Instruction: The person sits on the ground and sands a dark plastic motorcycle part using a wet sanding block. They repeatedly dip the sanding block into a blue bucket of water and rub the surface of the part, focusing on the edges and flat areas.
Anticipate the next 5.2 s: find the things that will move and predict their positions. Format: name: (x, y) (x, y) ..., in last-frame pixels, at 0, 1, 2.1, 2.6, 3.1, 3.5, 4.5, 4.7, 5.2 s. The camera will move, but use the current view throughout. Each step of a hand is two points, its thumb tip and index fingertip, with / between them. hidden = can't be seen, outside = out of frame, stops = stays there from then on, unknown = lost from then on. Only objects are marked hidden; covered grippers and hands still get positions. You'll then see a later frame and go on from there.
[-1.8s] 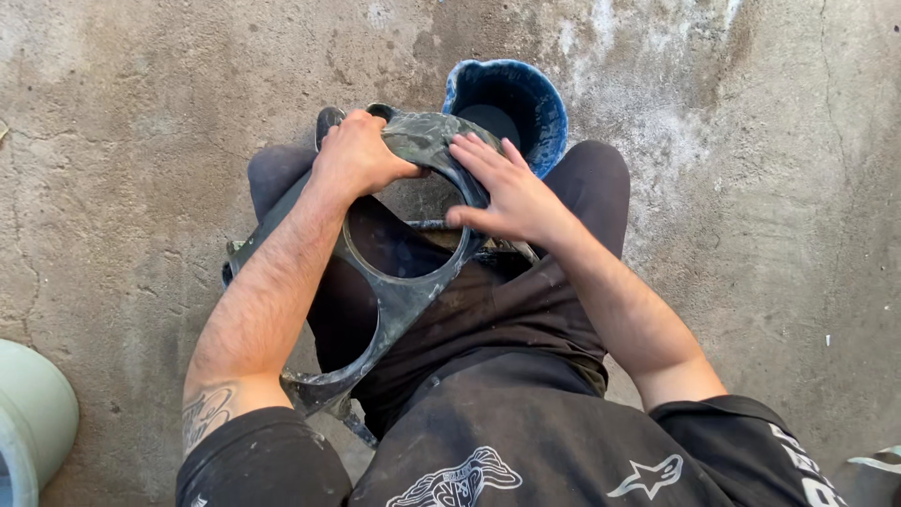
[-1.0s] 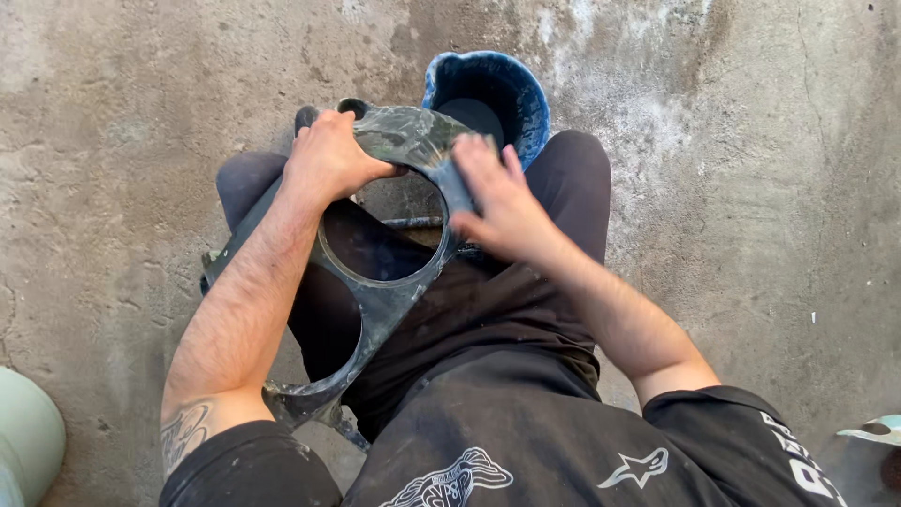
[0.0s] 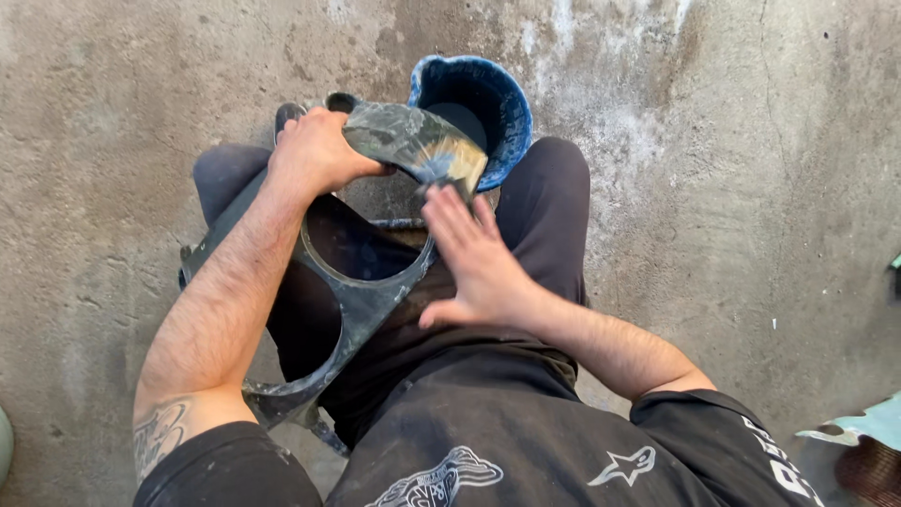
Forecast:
dark plastic motorcycle fairing with round holes: (352, 292) (350, 290) (349, 294) (350, 291) (352, 286) (369, 280) (389, 262) (381, 271) (366, 289)
left hand: (391, 172)/(348, 123) (386, 166)/(345, 120) (389, 171)/(349, 132) (388, 172)/(348, 133) (389, 171)/(355, 138) (396, 166)/(351, 132) (403, 153)/(360, 127) (378, 165)/(334, 136) (384, 159)/(343, 121)
right hand: (441, 277)/(430, 195) (444, 299)/(446, 186) (450, 297)/(444, 196) (456, 262)/(462, 173) (450, 258)/(450, 173) (403, 220)/(410, 143) (411, 234)/(407, 157) (412, 302)/(410, 186) (413, 286)/(421, 171)

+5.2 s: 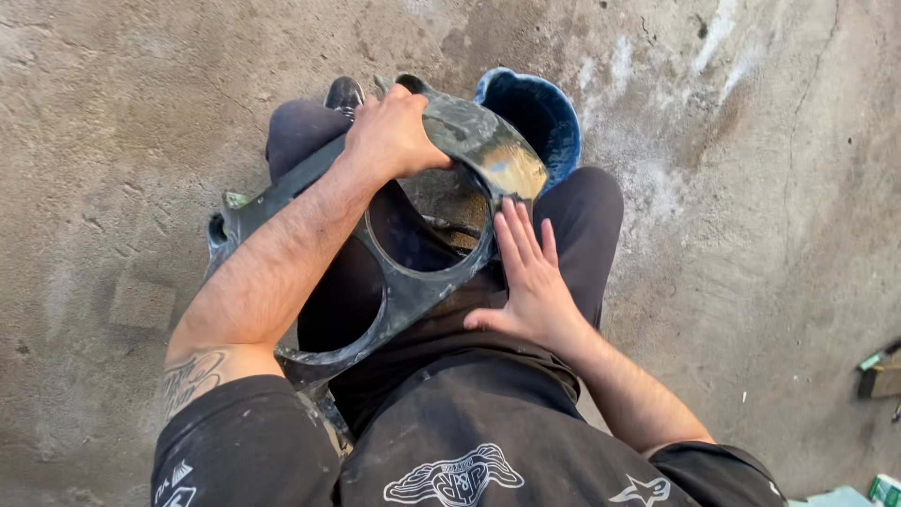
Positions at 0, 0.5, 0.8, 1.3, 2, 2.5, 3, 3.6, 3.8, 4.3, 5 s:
dark plastic motorcycle fairing with round holes: (397, 277) (393, 276) (390, 276) (387, 283) (378, 276) (381, 274) (389, 277) (396, 263) (378, 264) (399, 257) (392, 257)
black sandpaper sanding block: (512, 203) (521, 205) (515, 189) (504, 162) (509, 213) (589, 204) (574, 130) (470, 81) (412, 47) (420, 34) (418, 87)
blue bucket: (527, 128) (527, 128) (527, 128) (527, 128) (527, 128) (527, 128) (527, 128) (527, 128) (526, 132) (522, 134) (544, 145)
left hand: (449, 155)/(416, 110) (452, 152)/(425, 86) (454, 163)/(418, 96) (452, 165)/(415, 98) (446, 165)/(407, 102) (449, 167)/(424, 106) (485, 140)/(466, 101) (471, 97)/(452, 96) (431, 57)/(413, 81) (431, 38)/(411, 65) (414, 106)/(417, 83)
right hand: (454, 285)/(489, 176) (464, 279)/(498, 167) (466, 296)/(493, 185) (460, 317)/(490, 196) (525, 282)/(508, 233) (599, 214)/(607, 179) (588, 142)/(599, 121) (575, 73)/(563, 61) (583, 115)/(588, 110) (537, 178)/(552, 170) (510, 132)/(510, 136)

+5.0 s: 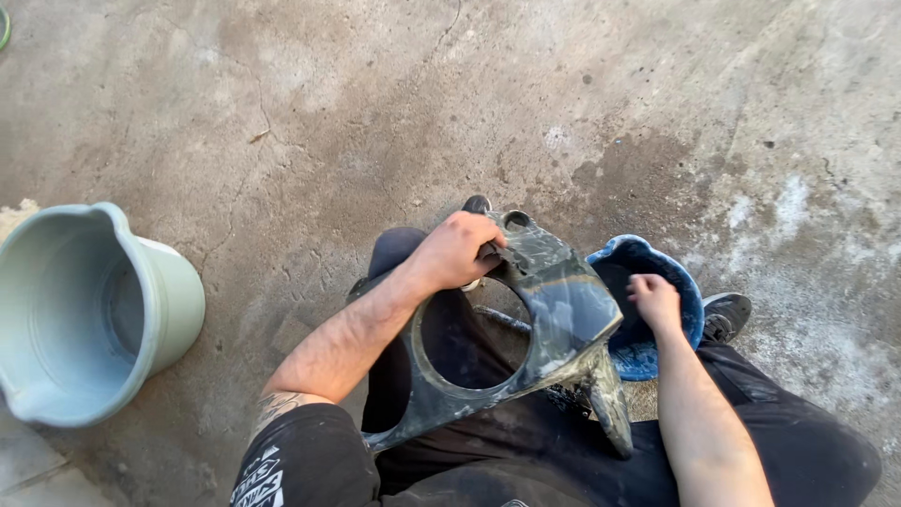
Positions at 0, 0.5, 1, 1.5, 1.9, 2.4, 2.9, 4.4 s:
dark plastic motorcycle fairing with round holes: (436, 392) (454, 374) (458, 375) (466, 387) (464, 384) (455, 385) stops
black sandpaper sanding block: (496, 251) (512, 262) (526, 270) (558, 280) stops
left hand: (489, 265)/(495, 247) (510, 292)/(506, 253) (525, 281)/(521, 245) (551, 311)/(544, 269) stops
right hand: (620, 276)/(622, 278) (621, 307)/(622, 308) (595, 278)/(589, 287) (580, 351)/(589, 334) (613, 316)/(611, 284) (557, 396)/(567, 344) (598, 346)/(582, 296) (583, 386)/(592, 313)

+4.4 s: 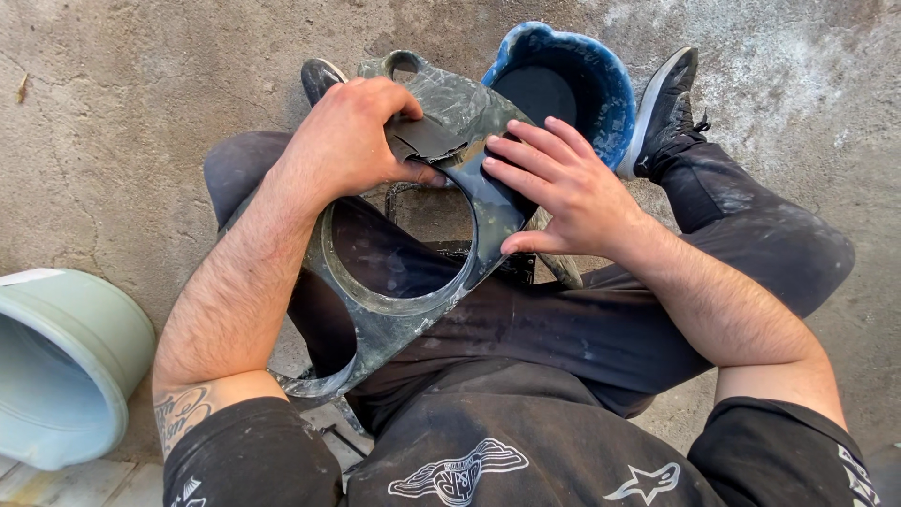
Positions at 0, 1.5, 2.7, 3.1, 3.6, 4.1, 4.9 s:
dark plastic motorcycle fairing with round holes: (365, 313) (368, 310) (366, 309) (368, 314) (370, 311) (390, 291) (362, 326)
black sandpaper sanding block: (427, 138) (429, 138) (430, 138) (432, 141) (431, 137) (437, 127) (378, 128)
left hand: (439, 184)/(414, 123) (440, 185)/(416, 123) (440, 183)/(417, 123) (440, 186)/(417, 125) (456, 182)/(434, 124) (450, 173)/(424, 115) (415, 157)/(414, 139)
right hand: (501, 254)/(486, 162) (529, 150)/(537, 102) (531, 157)/(534, 122) (489, 270)/(487, 252) (500, 265)/(498, 263) (490, 205)/(492, 203) (456, 135)/(436, 144)

